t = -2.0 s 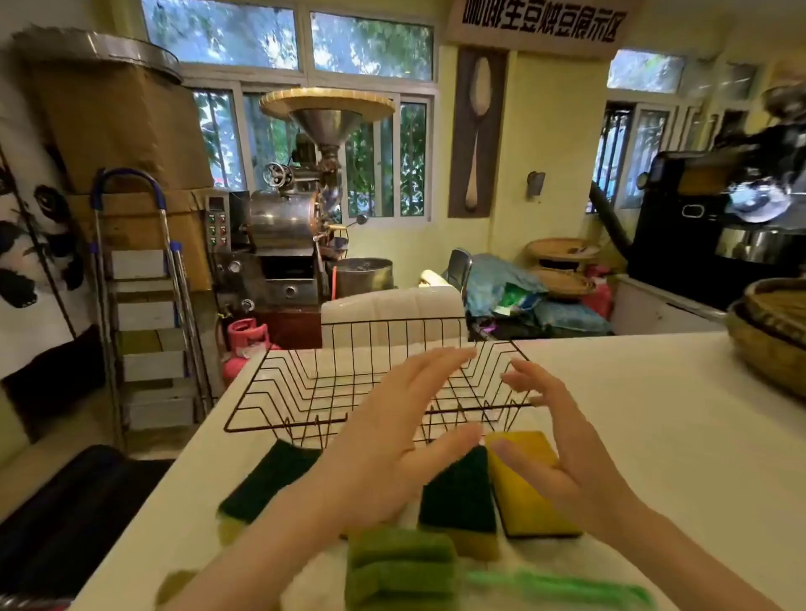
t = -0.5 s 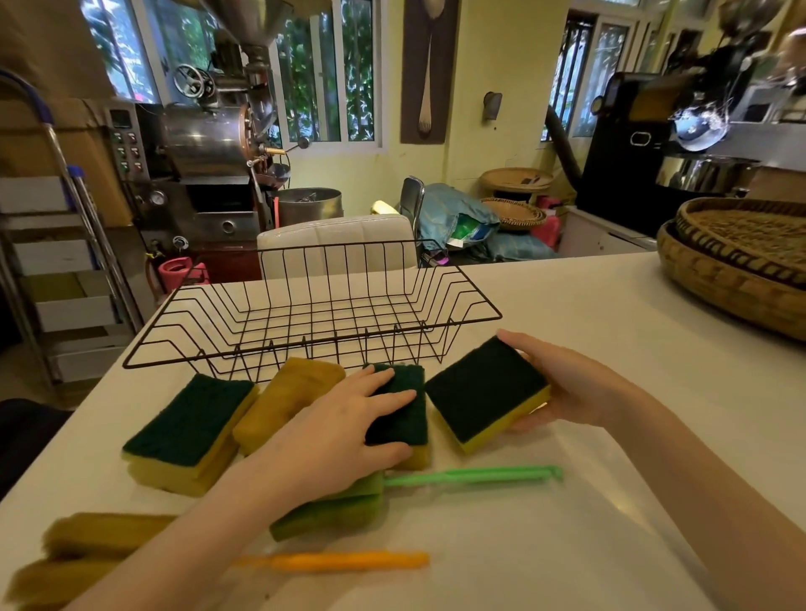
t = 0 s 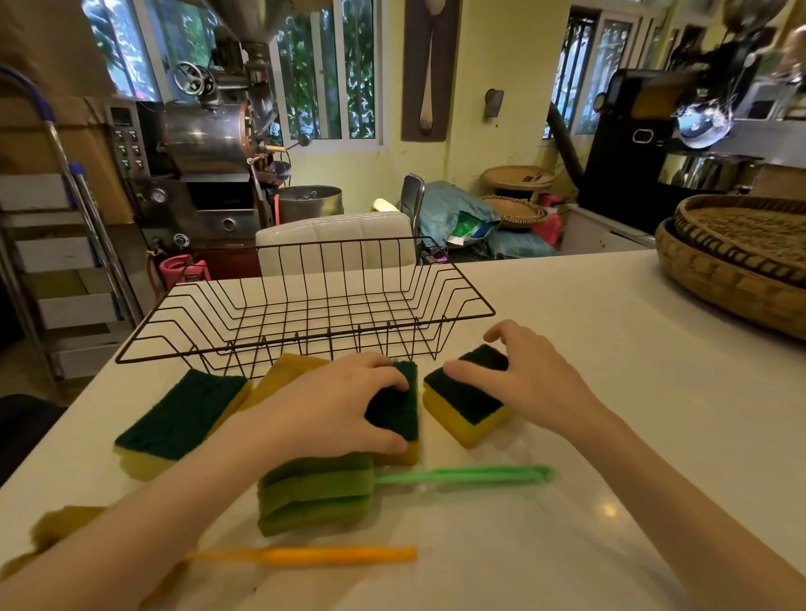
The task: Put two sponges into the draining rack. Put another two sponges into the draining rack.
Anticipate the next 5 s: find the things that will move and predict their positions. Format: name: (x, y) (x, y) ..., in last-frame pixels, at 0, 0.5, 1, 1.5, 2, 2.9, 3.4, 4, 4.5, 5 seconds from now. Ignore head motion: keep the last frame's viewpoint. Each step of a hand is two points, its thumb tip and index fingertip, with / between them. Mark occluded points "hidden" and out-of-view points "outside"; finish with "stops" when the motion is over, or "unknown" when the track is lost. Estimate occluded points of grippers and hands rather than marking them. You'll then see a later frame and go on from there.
yellow sponge with dark green pad: (469, 396) (479, 402) (486, 334) (412, 243) (396, 278) (394, 289) stops
yellow sponge with green pad: (392, 411) (385, 411) (390, 321) (350, 281) (351, 296) (353, 298) (350, 289) stops
stained yellow sponge with green pad: (285, 378) (285, 378) (285, 378) (285, 378) (285, 378) (285, 378) (285, 378) (285, 378) (285, 378) (250, 413)
yellow sponge with green pad: (184, 423) (184, 423) (184, 423) (184, 423) (184, 423) (184, 423) (184, 423) (184, 423) (184, 423) (211, 419)
left hand: (419, 441)/(424, 376) (403, 443)/(418, 377) (396, 341)/(421, 288) (359, 295)/(369, 256) (363, 303)/(365, 268) (368, 304)/(371, 278) (365, 291)/(370, 254) (283, 337)/(281, 242) (217, 432)/(239, 370) (234, 463)/(247, 379)
right hand: (444, 361)/(482, 332) (459, 419)/(465, 354) (501, 371)/(452, 298) (423, 280)/(394, 222) (408, 301)/(379, 259) (402, 308)/(373, 269) (393, 307)/(372, 273) (264, 316)/(271, 228) (238, 438)/(245, 382) (266, 460)/(254, 377)

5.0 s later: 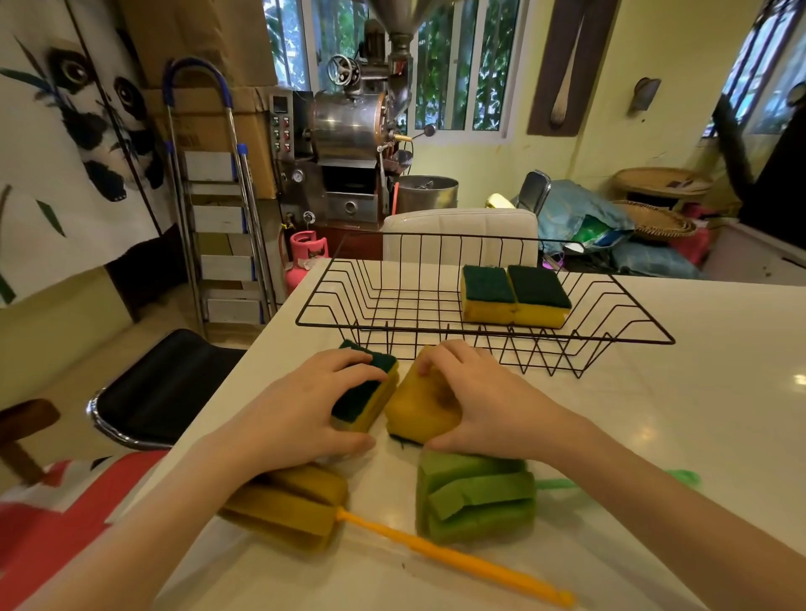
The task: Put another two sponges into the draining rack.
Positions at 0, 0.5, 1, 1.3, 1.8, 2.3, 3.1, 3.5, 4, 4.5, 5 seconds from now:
stained yellow sponge with green pad: (422, 401) (432, 389) (423, 409) (420, 409) (420, 412) (458, 368) (455, 252) (439, 273) (440, 289) stops
yellow sponge with green pad: (361, 392) (363, 392) (363, 392) (361, 393) (357, 400) (355, 362) (392, 263) (393, 287) stops
left hand: (385, 440)/(401, 363) (381, 443)/(400, 361) (384, 444)/(397, 357) (381, 447)/(387, 383) (362, 435)/(378, 379) (359, 385)/(374, 334) (397, 279)/(407, 243) (406, 299)/(410, 270) stops
right hand: (413, 445)/(406, 362) (446, 349)/(446, 359) (442, 362)/(445, 355) (396, 434)/(412, 365) (401, 440)/(407, 376) (457, 386)/(444, 329) (450, 252)/(451, 215) (432, 284)/(428, 242) (429, 300)/(423, 261) (428, 300)/(418, 263) (428, 299)/(416, 267)

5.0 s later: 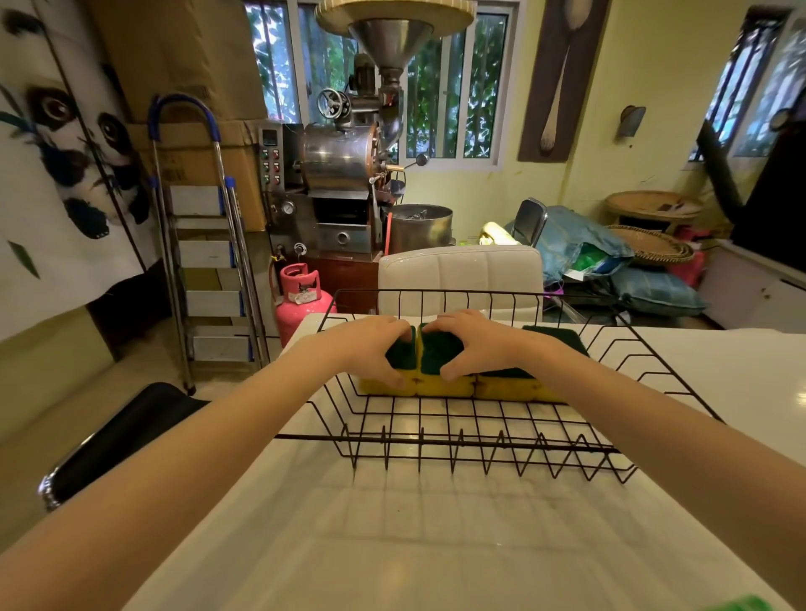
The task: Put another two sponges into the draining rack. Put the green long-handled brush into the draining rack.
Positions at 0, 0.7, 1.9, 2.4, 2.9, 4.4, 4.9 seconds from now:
green long-handled sponge brush: outside outside outside (565, 480) (480, 358) (434, 404) (442, 408)
left hand: (409, 383)/(413, 344) outside/(590, 377) outside/(565, 581) (507, 514)/(540, 426) (436, 382)/(459, 320) (402, 410)/(407, 366) (395, 556)/(396, 389)
right hand: (435, 376)/(420, 333) (598, 527)/(586, 347) outside (690, 490)/(681, 473) (568, 365)/(557, 358) (489, 405)/(470, 397) outside/(377, 443)

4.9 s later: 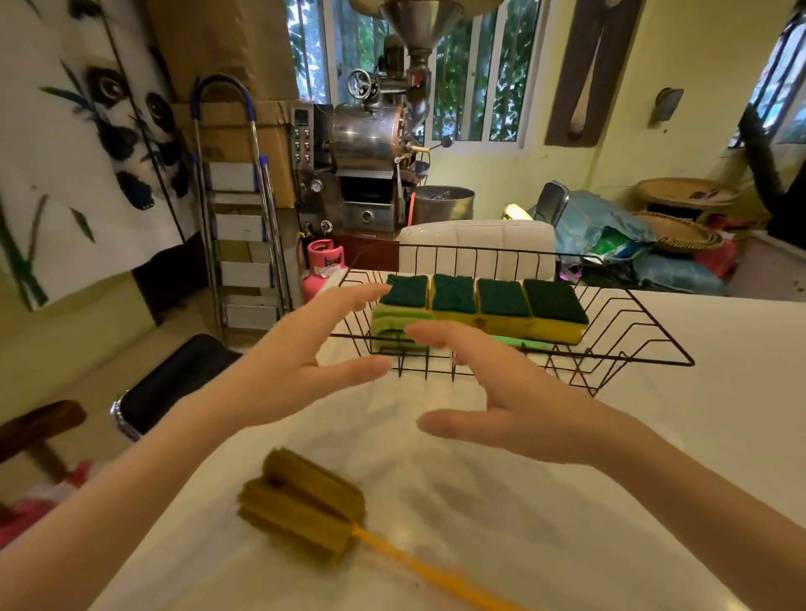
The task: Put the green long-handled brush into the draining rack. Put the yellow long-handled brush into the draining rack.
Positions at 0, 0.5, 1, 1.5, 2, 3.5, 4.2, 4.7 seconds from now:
yellow long-handled sponge brush: (365, 537) (369, 559) (398, 512) (468, 352) (493, 285) (523, 312) (514, 359) (514, 358)
left hand: (402, 366)/(408, 276) (317, 607)/(362, 436) (354, 528)/(384, 455) (429, 367)/(444, 304) (466, 297)/(475, 245) (452, 322)/(464, 323) (485, 327)/(467, 350) (493, 309)/(480, 350)
right hand: (406, 416)/(393, 316) outside/(383, 500) (464, 569)/(423, 532) (504, 365)/(475, 356) (525, 287)/(499, 283) (559, 331)/(540, 284) (551, 364)/(544, 349) (573, 299)/(551, 289)

